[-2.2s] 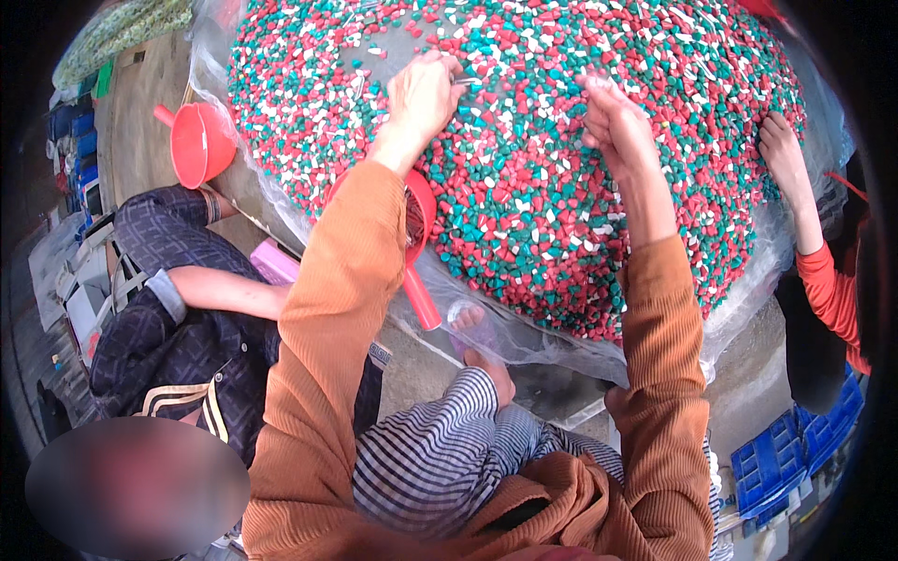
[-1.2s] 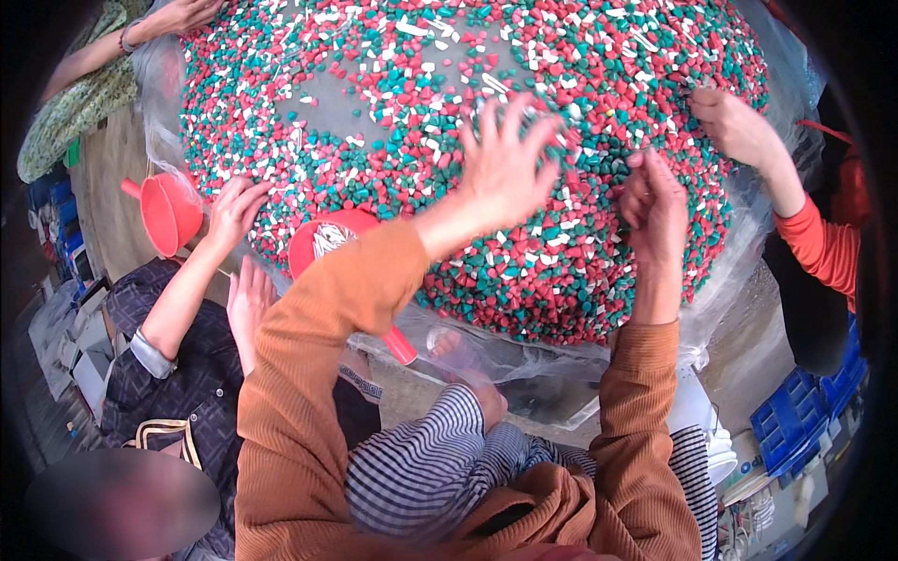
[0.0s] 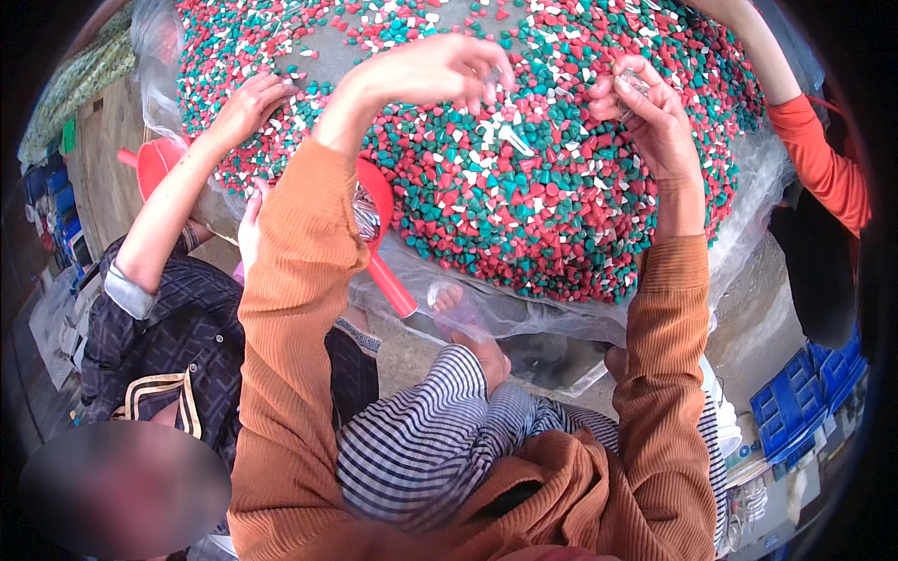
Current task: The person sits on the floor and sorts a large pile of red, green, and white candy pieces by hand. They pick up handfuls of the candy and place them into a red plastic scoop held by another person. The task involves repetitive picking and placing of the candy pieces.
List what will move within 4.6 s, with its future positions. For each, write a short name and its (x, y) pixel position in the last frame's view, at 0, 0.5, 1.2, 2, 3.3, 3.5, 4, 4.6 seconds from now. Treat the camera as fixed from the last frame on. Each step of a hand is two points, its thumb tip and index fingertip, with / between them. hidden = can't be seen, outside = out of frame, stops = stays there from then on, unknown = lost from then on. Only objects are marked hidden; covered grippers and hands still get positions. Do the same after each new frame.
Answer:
bunch of small silver metal pieces: (631, 87) (523, 132) (634, 134) (714, 167) (651, 137) (648, 130) (574, 130) hidden
left hand: (478, 91)/(510, 90) (497, 71)/(483, 65) (418, 10)/outside (565, 235)/(601, 209) (505, 75)/(501, 71) (528, 84)/(513, 73) (556, 101)/(590, 99) (332, 182)/(344, 159)
right hand: (621, 79)/(605, 69) (512, 137)/(529, 122) (637, 83)/(623, 88) (671, 152)/(690, 184) (641, 113)/(631, 138) (639, 101)/(629, 119) (607, 173)/(594, 147) (666, 136)/(655, 116)

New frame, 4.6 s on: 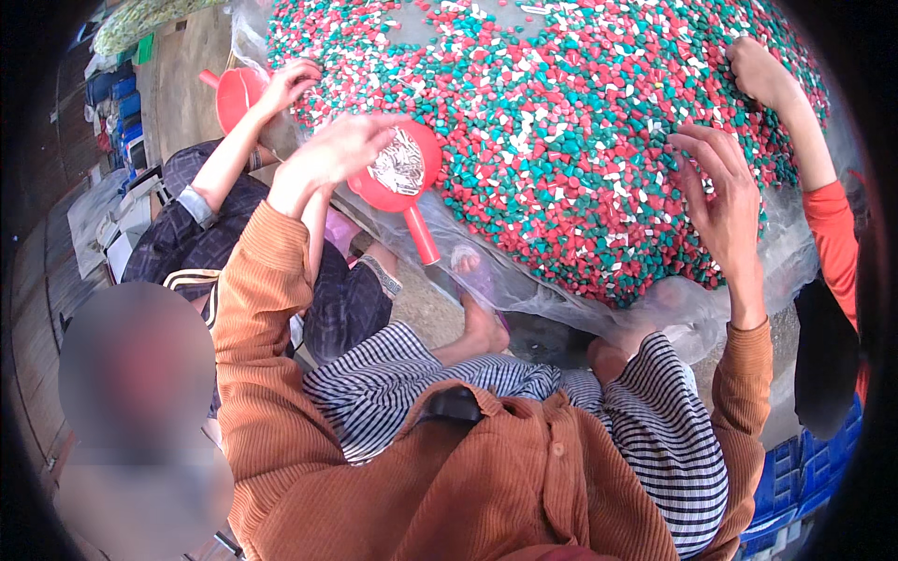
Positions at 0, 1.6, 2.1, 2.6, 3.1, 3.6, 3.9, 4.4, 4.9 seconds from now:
bunch of small silver metal pieces: hidden hidden hidden (687, 173) (712, 182) (709, 177) (681, 166) (693, 177) (673, 178)
left hand: (391, 137)/(406, 120) (645, 200)/(642, 181) (601, 180)/(602, 160) (563, 29)/(548, 12) (655, 150)/(648, 126) (522, 16)/(518, 10) (625, 83)/(621, 72) (584, 24)/(574, 9) (624, 96)/(626, 71)
right hand: (686, 160)/(677, 139) (725, 140)/(725, 134) (691, 122)/(695, 116) (696, 134)/(670, 150) (717, 149)/(699, 162) (714, 146)/(693, 152) (710, 130)/(666, 125) (693, 147)/(672, 152) (676, 143)/(654, 140)

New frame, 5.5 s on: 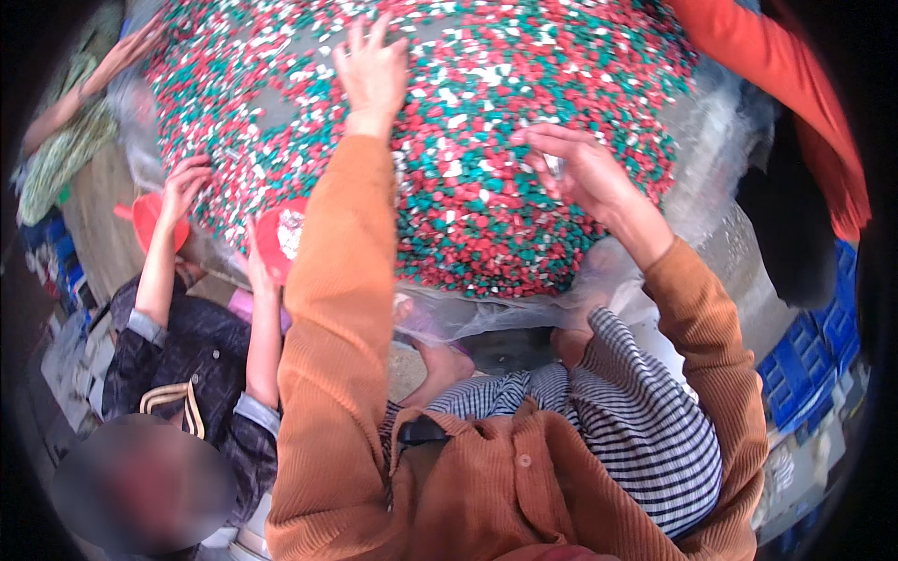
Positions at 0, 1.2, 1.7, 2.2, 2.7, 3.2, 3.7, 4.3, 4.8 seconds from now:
bunch of small silver metal pieces: (551, 164) (567, 157) (544, 174) (577, 161) (596, 158) (590, 157) hidden hidden hidden
left hand: (401, 50)/(403, 40) (392, 73)/(392, 64) (503, 152)/(508, 138) (495, 92)/(512, 89) (422, 126)/(427, 110) (453, 93)/(453, 79) (580, 137)/(568, 138) (406, 85)/(405, 71) (516, 200)/(520, 179)
right hand: (532, 133)/(515, 139) (538, 128)/(564, 164) (538, 126)/(518, 160) (559, 136)/(562, 160) (578, 129)/(580, 154) (573, 127)/(572, 150) (570, 131)/(572, 151) (577, 138)/(579, 160) (561, 136)/(564, 157)

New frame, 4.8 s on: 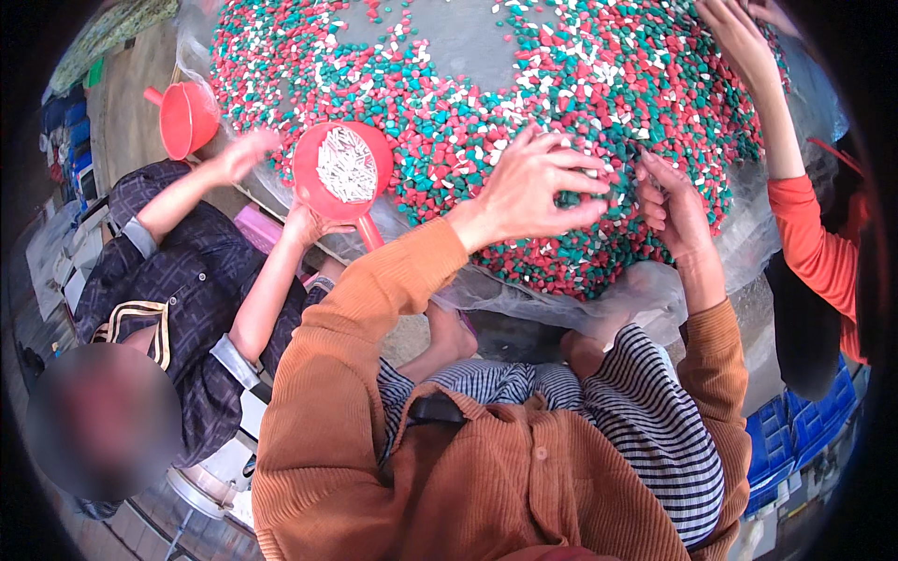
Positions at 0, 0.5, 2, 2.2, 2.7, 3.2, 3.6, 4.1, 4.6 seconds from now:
bunch of small silver metal pieces: hidden hidden (662, 184) (662, 183) (667, 186) (681, 189) (685, 188) (680, 192) (673, 199)
left hand: (589, 196)/(599, 178) (518, 60)/(516, 45) (581, 151)/(581, 122) (541, 215)/(553, 191) (614, 24)/(639, 12) (592, 25)/(590, 16) (633, 80)/(622, 66) (686, 37)/(682, 10) (515, 175)/(525, 150)
right hand: (647, 153)/(643, 173) (649, 154)/(643, 174) (657, 150)/(650, 179) (655, 151)/(647, 178) (664, 153)/(656, 182) (680, 156)/(670, 184) (692, 148)/(669, 166) (676, 148)/(682, 197) (661, 160)/(666, 201)

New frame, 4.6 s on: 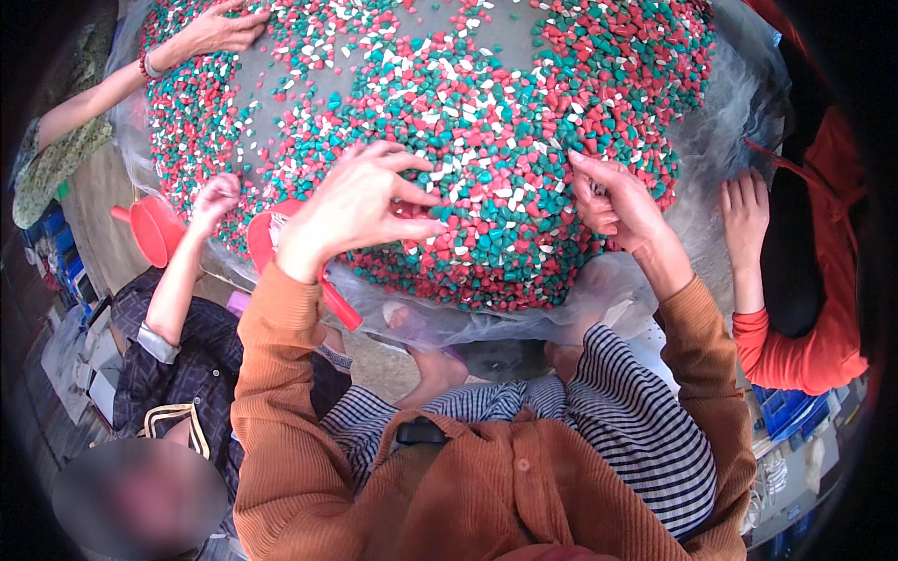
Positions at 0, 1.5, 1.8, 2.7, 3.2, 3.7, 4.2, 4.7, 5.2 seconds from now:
bunch of small silver metal pieces: (599, 189) hidden hidden hidden (637, 149) (664, 171) hidden hidden hidden
left hand: (431, 222)/(437, 192) (552, 83)/(554, 68) (539, 80)/(533, 71) (560, 84)/(551, 73) (626, 94)/(626, 79) (554, 129)/(563, 105) (590, 38)/(580, 20) (614, 48)/(603, 35) (671, 31)/(672, 2)
right hand: (575, 154)/(592, 195) (620, 57)/(621, 41) (580, 103)/(572, 90) (597, 122)/(589, 116) (641, 99)/(621, 116) (660, 126)/(665, 164) (615, 55)/(618, 52) (636, 64)/(636, 56) outside

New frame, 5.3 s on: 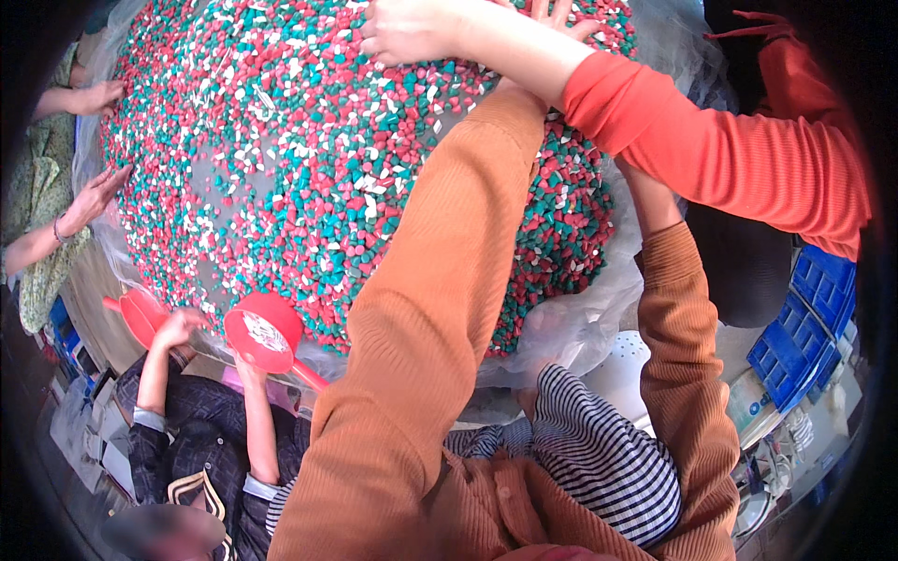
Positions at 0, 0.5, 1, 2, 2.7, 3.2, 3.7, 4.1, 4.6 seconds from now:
left hand: (575, 51)/(571, 19) (446, 242)/(445, 225) (571, 188)/(572, 157) (433, 106)/(440, 96) (436, 183)/(458, 176) (299, 254)/(246, 213) (563, 404)/(600, 372) (415, 170)/(416, 126) (538, 258)/(535, 235)
right hand: (520, 47)/(515, 52) (611, 110)/(598, 114) (604, 120)/(600, 125) (595, 131)/(609, 126) (484, 215)/(480, 189) (523, 271)/(525, 256) (504, 276)/(508, 264) (557, 229)/(555, 218) (603, 192)/(603, 189)

